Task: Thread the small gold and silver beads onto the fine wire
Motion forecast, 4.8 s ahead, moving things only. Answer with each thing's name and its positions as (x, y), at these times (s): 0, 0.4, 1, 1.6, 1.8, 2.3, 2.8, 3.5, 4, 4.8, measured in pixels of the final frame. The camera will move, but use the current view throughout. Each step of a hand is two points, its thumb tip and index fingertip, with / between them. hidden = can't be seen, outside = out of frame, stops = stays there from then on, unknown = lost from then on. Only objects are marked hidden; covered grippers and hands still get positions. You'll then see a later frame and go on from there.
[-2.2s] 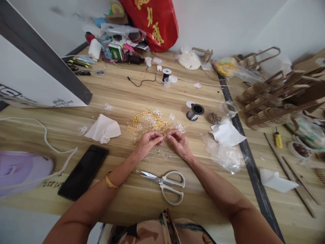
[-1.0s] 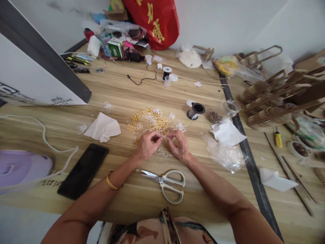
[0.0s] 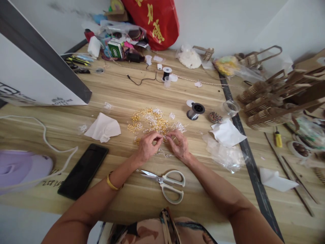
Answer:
right hand: (167, 137)/(166, 138) (166, 138)/(164, 137) (166, 138)/(166, 139) (169, 134)/(169, 136) (169, 135)/(168, 135) (169, 135)/(169, 134) (173, 132)/(173, 133) (168, 136)/(168, 137) (172, 132)/(172, 134) (171, 134)/(171, 136)

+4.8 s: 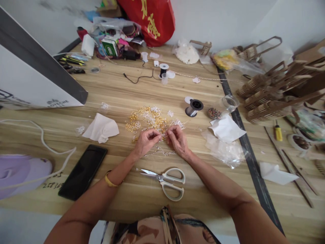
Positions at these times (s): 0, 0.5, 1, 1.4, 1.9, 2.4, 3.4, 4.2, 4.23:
right hand: (169, 132)/(169, 134) (167, 134)/(167, 136) (167, 135)/(167, 137) (166, 136)/(167, 137) stops

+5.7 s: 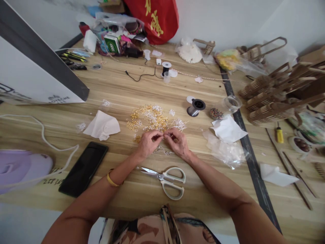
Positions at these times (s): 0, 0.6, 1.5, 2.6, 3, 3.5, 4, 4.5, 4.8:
left hand: (163, 137)/(164, 138) (164, 138)/(165, 139) (167, 139)/(166, 139) (167, 139)/(165, 136) (166, 137)/(164, 135) (164, 135)/(162, 133) stops
right hand: (165, 136)/(164, 136) (166, 135)/(167, 138) (175, 127)/(174, 130) (176, 125)/(175, 128) (176, 124)/(176, 127) (177, 125)/(176, 128) (177, 125)/(178, 127) (177, 126)/(177, 128) (175, 129)/(173, 127)

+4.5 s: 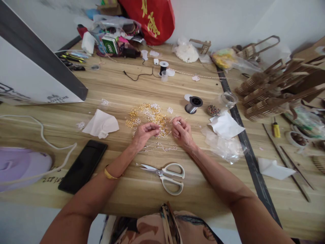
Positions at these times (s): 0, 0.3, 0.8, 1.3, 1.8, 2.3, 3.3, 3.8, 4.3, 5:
left hand: (162, 131)/(160, 128) (162, 131)/(161, 127) (162, 131)/(161, 129) (161, 131)/(160, 129) (162, 131)/(160, 130) (163, 131)/(161, 131) (162, 133)/(161, 131) (162, 133)/(162, 132) (162, 134)/(163, 132) (163, 135)/(164, 135)
right hand: (174, 122)/(175, 124) (172, 125)/(171, 123) (165, 131)/(165, 131) (162, 134)/(160, 132) (162, 135)/(161, 135) (163, 136)/(163, 136) (163, 134)/(164, 135) (164, 132)/(164, 134) (163, 133)/(161, 130) (164, 133)/(164, 133)

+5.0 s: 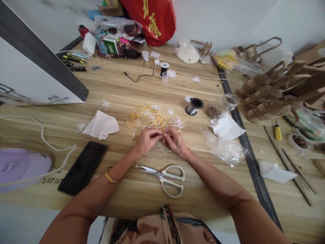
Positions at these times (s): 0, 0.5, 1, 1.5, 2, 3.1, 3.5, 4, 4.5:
left hand: (163, 137)/(164, 137) (163, 137)/(164, 136) (163, 137)/(164, 136) (163, 136)/(163, 135) (149, 120)/(162, 122) (154, 123)/(164, 125) (159, 129)/(161, 128) (163, 132)/(161, 132) (161, 130)/(159, 129)
right hand: (164, 135)/(164, 134) (164, 135)/(164, 134) (165, 133)/(166, 135) (174, 126)/(173, 129) (166, 132)/(168, 134) (162, 138)/(164, 141) (165, 134)/(168, 137) (164, 135)/(166, 138) (166, 131)/(169, 134)

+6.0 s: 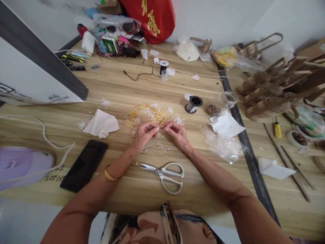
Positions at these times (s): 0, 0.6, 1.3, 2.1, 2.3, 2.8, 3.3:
left hand: (160, 128)/(159, 129) (165, 134)/(163, 134) (164, 132)/(162, 132) (162, 130)/(160, 129) stops

